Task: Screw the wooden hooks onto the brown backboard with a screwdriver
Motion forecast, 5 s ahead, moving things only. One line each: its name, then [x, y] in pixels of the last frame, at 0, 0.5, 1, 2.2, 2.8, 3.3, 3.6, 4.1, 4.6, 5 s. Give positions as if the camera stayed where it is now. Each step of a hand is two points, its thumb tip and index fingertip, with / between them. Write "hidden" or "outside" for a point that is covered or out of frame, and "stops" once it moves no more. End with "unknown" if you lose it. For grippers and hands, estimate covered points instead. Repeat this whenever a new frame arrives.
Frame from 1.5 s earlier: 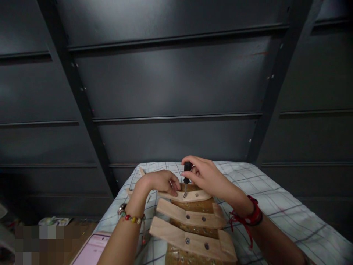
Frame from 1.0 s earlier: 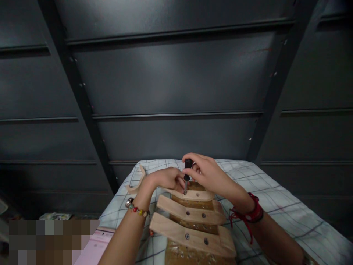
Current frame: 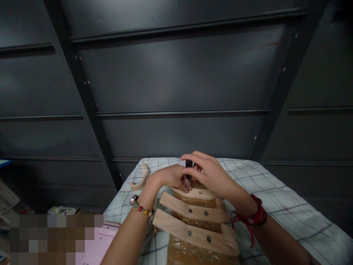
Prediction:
right hand: [185, 169]/[180, 163] [186, 165]/[191, 163] [188, 168]/[182, 165] [188, 166]/[190, 162] [188, 166]/[191, 164] [191, 165]/[182, 163] [187, 167]/[187, 164] [188, 166]/[181, 161] [184, 173]/[191, 168] [190, 166]/[183, 163]

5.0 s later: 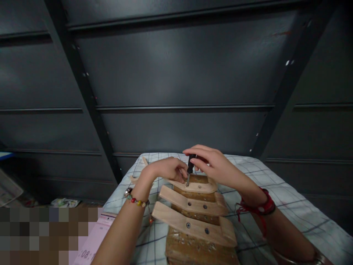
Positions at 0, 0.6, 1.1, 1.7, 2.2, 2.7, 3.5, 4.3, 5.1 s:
right hand: [190, 159]/[182, 157] [184, 164]/[186, 158] [187, 165]/[186, 159] [192, 161]/[182, 154] [186, 162]/[192, 158] [187, 166]/[182, 160] [187, 161]/[179, 154] [186, 161]/[184, 156] [186, 162]/[187, 157]

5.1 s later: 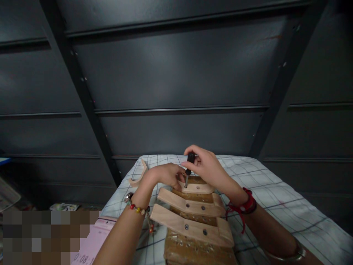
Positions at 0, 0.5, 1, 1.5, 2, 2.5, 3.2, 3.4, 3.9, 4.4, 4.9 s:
right hand: [183, 164]/[184, 159] [183, 166]/[189, 163] [186, 165]/[183, 161] [183, 164]/[196, 165] [188, 164]/[180, 158] [181, 164]/[189, 161] [182, 169]/[193, 168] [185, 162]/[190, 161] [186, 165]/[184, 162] [182, 164]/[183, 161] [182, 171]/[181, 168]

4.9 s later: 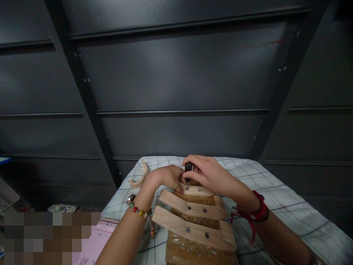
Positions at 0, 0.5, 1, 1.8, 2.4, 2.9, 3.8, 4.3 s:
right hand: [184, 173]/[183, 170] [183, 167]/[177, 160] [183, 171]/[189, 168] [185, 170]/[189, 164] [192, 171]/[182, 170] [187, 165]/[188, 164] [188, 163]/[186, 161] [188, 171]/[185, 166]

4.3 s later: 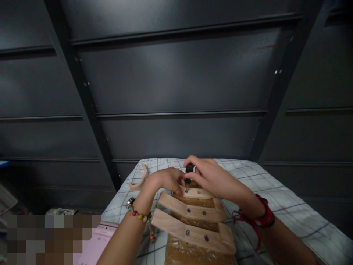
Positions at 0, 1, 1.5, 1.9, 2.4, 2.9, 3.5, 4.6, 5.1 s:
right hand: [187, 173]/[184, 168] [185, 169]/[186, 170] [185, 166]/[183, 165] [185, 171]/[182, 168] [181, 169]/[184, 166] [183, 171]/[181, 167] [181, 169]/[180, 167] [182, 170]/[182, 170] [186, 175]/[184, 171]

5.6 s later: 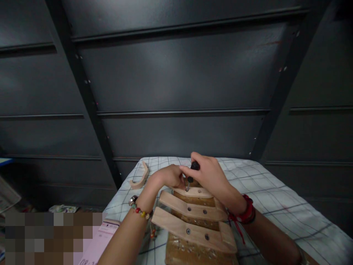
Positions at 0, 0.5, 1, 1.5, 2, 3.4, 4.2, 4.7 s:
black-handled screwdriver: [192, 173] [188, 175] [187, 174] [190, 169] [211, 140] [263, 221] [253, 209] [277, 214]
brown backboard with wooden hooks: [198, 223] [198, 223] [198, 223] [198, 223] [205, 241] [200, 208] [202, 211] [197, 227]
small metal screw: [187, 190] [186, 190] [186, 190] [186, 188] [189, 198] [213, 197] [209, 213] [205, 229]
left hand: [183, 190]/[183, 187] [184, 190]/[185, 184] [184, 190]/[186, 184] [180, 184]/[183, 177] outside/[180, 222] [180, 168]/[180, 168] [172, 210]/[174, 189] [168, 223]/[162, 193]
right hand: [182, 167]/[191, 169] [189, 179]/[182, 178] [181, 175]/[190, 173] [185, 166]/[194, 169] [208, 142]/[204, 139] [256, 226]/[257, 223] [239, 215]/[248, 211] [276, 220]/[269, 212]

